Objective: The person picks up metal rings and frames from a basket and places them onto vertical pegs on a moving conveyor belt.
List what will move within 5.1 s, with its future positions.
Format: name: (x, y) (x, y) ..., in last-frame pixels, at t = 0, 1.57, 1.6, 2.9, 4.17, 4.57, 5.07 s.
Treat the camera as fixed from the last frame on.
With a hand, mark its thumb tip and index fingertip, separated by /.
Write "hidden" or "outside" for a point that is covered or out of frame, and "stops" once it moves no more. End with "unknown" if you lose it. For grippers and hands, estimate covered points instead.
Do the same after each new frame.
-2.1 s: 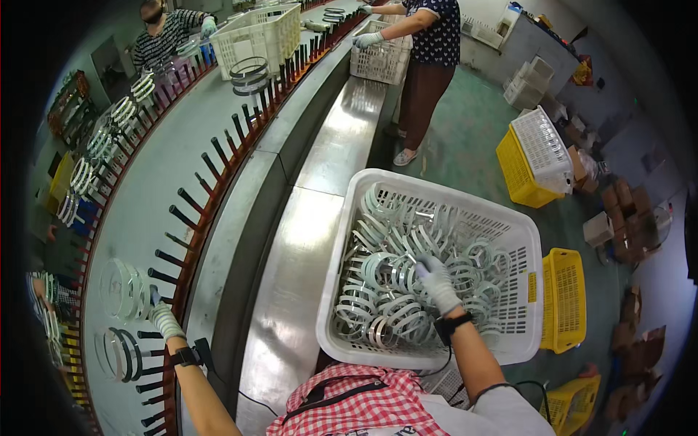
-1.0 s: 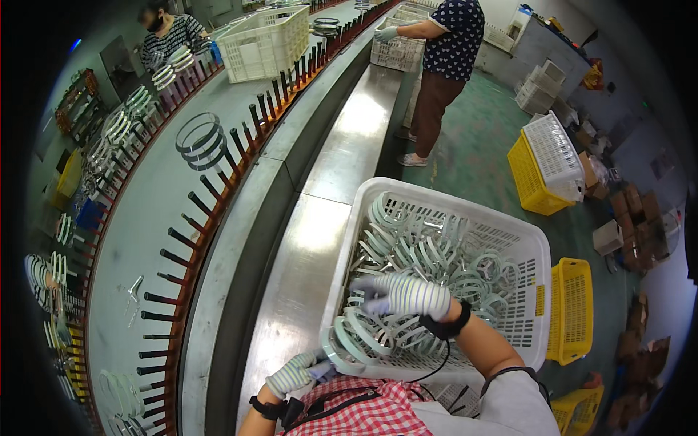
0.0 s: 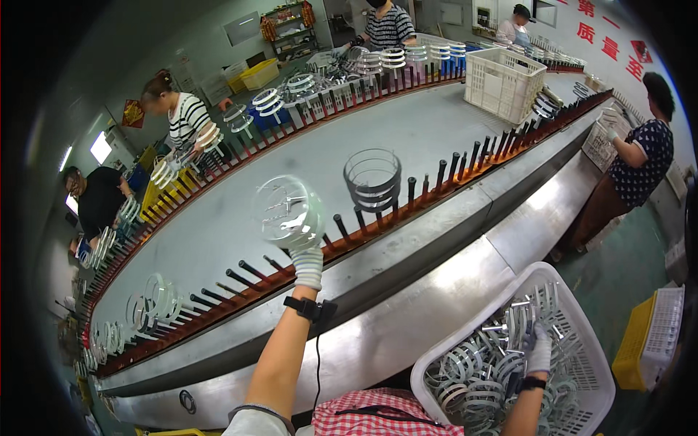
pale green metal ring frame: (289, 213) (425, 132) (403, 132) (428, 69) stops
pale green metal ring frame: hidden (576, 292) (575, 288) (538, 245) (530, 87) (538, 89) (520, 99)
left hand: (305, 234)/(299, 219) (392, 172)/(385, 173) (388, 175)/(384, 182) (543, 187)/(520, 183) (539, 135)/(533, 129) (526, 124)/(522, 121) (518, 129)/(508, 131)
right hand: (539, 325)/(536, 324) (627, 271)/(613, 291) (626, 268)/(613, 288) (621, 189)/(609, 199) (652, 252)/(651, 250) (632, 193)/(630, 195) (607, 157)/(603, 159)

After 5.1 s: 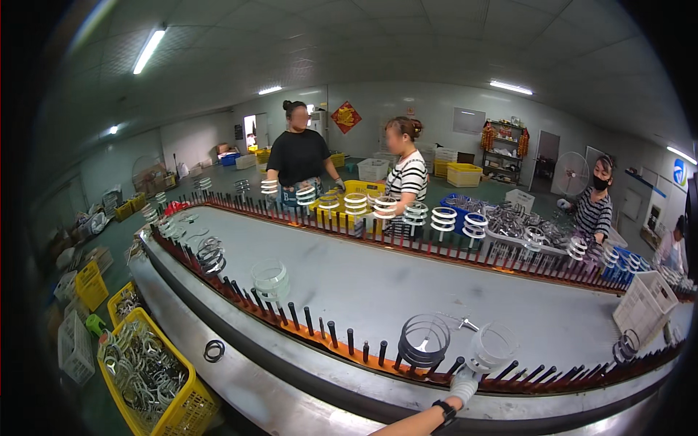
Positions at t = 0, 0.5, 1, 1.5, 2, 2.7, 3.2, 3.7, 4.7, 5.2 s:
pale green metal ring frame: (492, 348) (215, 245) stops
pale green metal ring frame: hidden hidden hidden hidden (345, 411) (315, 386) (371, 321) (427, 319) (335, 304) (348, 305)
left hand: (498, 375)/(491, 369) outside (346, 432)/outside (310, 419)/(324, 426) (291, 413)/(302, 418) (344, 409)/(363, 415) (418, 355)/(424, 349) (448, 344)/(450, 345) (359, 332)/(360, 329) (369, 329)/(371, 325)
right hand: outside outside outside outside outside outside outside (409, 426)/(409, 420) (438, 418)/(433, 413) (418, 391)/(413, 384)

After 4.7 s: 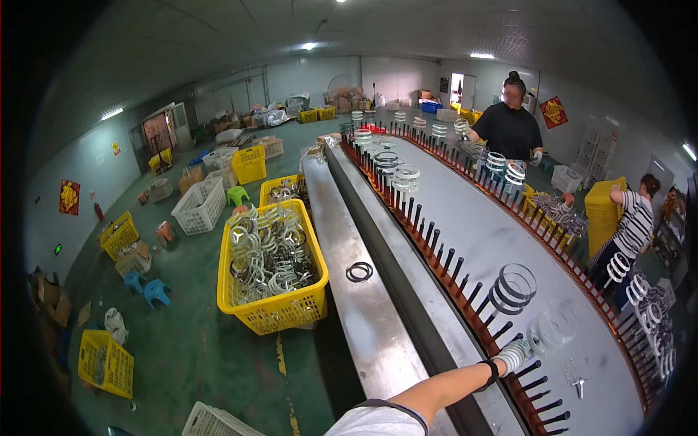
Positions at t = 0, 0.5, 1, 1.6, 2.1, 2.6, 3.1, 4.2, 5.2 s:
pale green metal ring frame: hidden hidden outside outside (557, 407) (566, 367) hidden hidden hidden
left hand: (531, 354)/(533, 351) (541, 357)/(543, 352) (494, 413)/(517, 401) outside (541, 420)/(551, 410) (546, 393)/(553, 382) unknown

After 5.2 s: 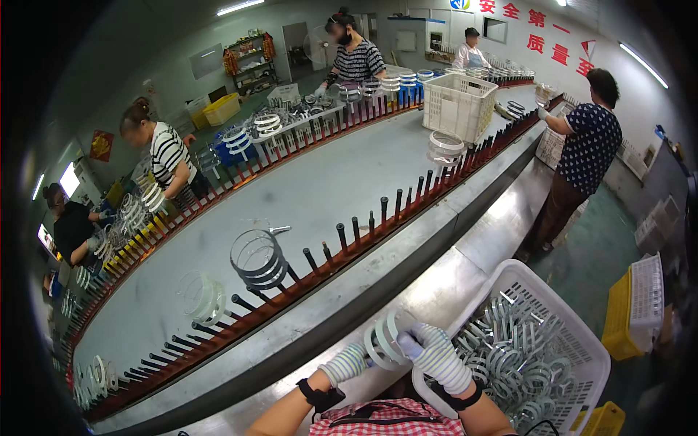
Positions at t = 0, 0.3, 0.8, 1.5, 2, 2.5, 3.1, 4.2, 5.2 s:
pale green metal ring frame: (390, 340) (317, 230) (311, 227) (250, 250) (390, 177) hidden hidden hidden hidden
pale green metal ring frame: hidden hidden hidden (575, 285) (604, 193) (563, 142) (422, 136) (439, 132) (439, 132)
pale green metal ring frame: hidden hidden hidden hidden hidden (564, 282) (563, 280) (512, 239) (498, 175)
left hand: (380, 352)/(382, 337) (326, 253)/(321, 239) (292, 257)/(283, 246) (270, 276)/(258, 274) (512, 295)/(515, 272) (498, 227)/(496, 226) (403, 166)/(397, 161) (493, 264)/(490, 272) (501, 194)/(501, 189)
right hand: (403, 341)/(404, 332) (463, 319)/(469, 299) (547, 349)/(546, 347) (563, 311)/(563, 311) (562, 286)/(553, 288) (560, 291)/(560, 298) (558, 292)/(559, 297) (531, 247)/(527, 253) (590, 254)/(582, 255)

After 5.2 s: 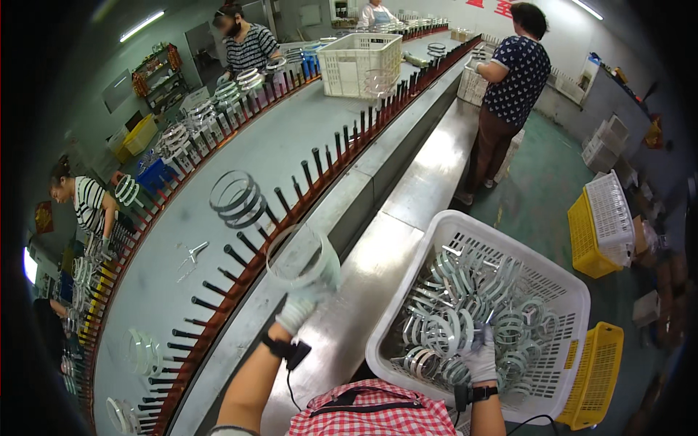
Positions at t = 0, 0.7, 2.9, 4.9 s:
pale green metal ring frame: (302, 259) (251, 171) (377, 55) hidden
pale green metal ring frame: (449, 330) (528, 240) (536, 65) (391, 49)
left hand: (318, 281)/(320, 267) (285, 190)/(271, 188) (504, 124)/(504, 112) (368, 85)/(364, 86)
right hand: (490, 326)/(476, 325) (522, 307)/(507, 303) (543, 146)/(536, 152) (549, 158)/(545, 161)

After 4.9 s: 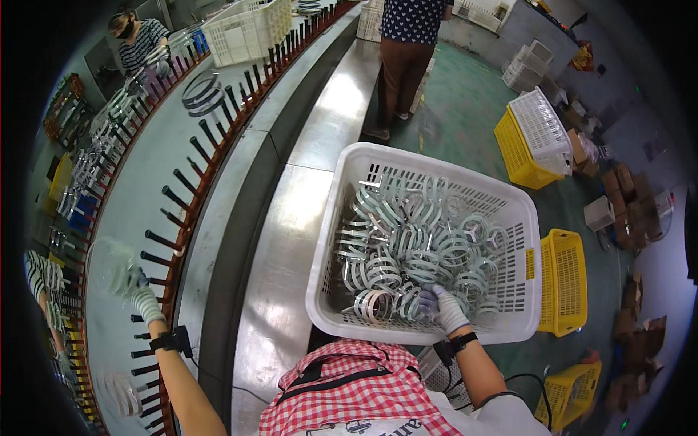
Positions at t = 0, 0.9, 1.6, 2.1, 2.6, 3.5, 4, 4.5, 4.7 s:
pale green metal ring frame: hidden (411, 250) (384, 165) (329, 81) (253, 51) (246, 54) (246, 54) hidden hidden
pale green metal ring frame: hidden hidden hidden hidden (430, 86) (417, 10) outside outside outside
left hand: (148, 261)/(147, 259) (297, 265)/(295, 256) (342, 205)/(346, 220) (327, 143)/(324, 149) (241, 94)/(232, 99) (391, 87)/(388, 91) (301, 45)/(297, 41) (322, 48)/(309, 56) (351, 66)/(343, 70)
right hand: (440, 288)/(432, 291) (417, 249)/(412, 252) (405, 157)/(397, 164) (383, 167)/(384, 169) (430, 112)/(429, 115) (415, 51)/(409, 57) (460, 69)/(455, 75) (464, 114)/(464, 122) (469, 115)/(466, 120)

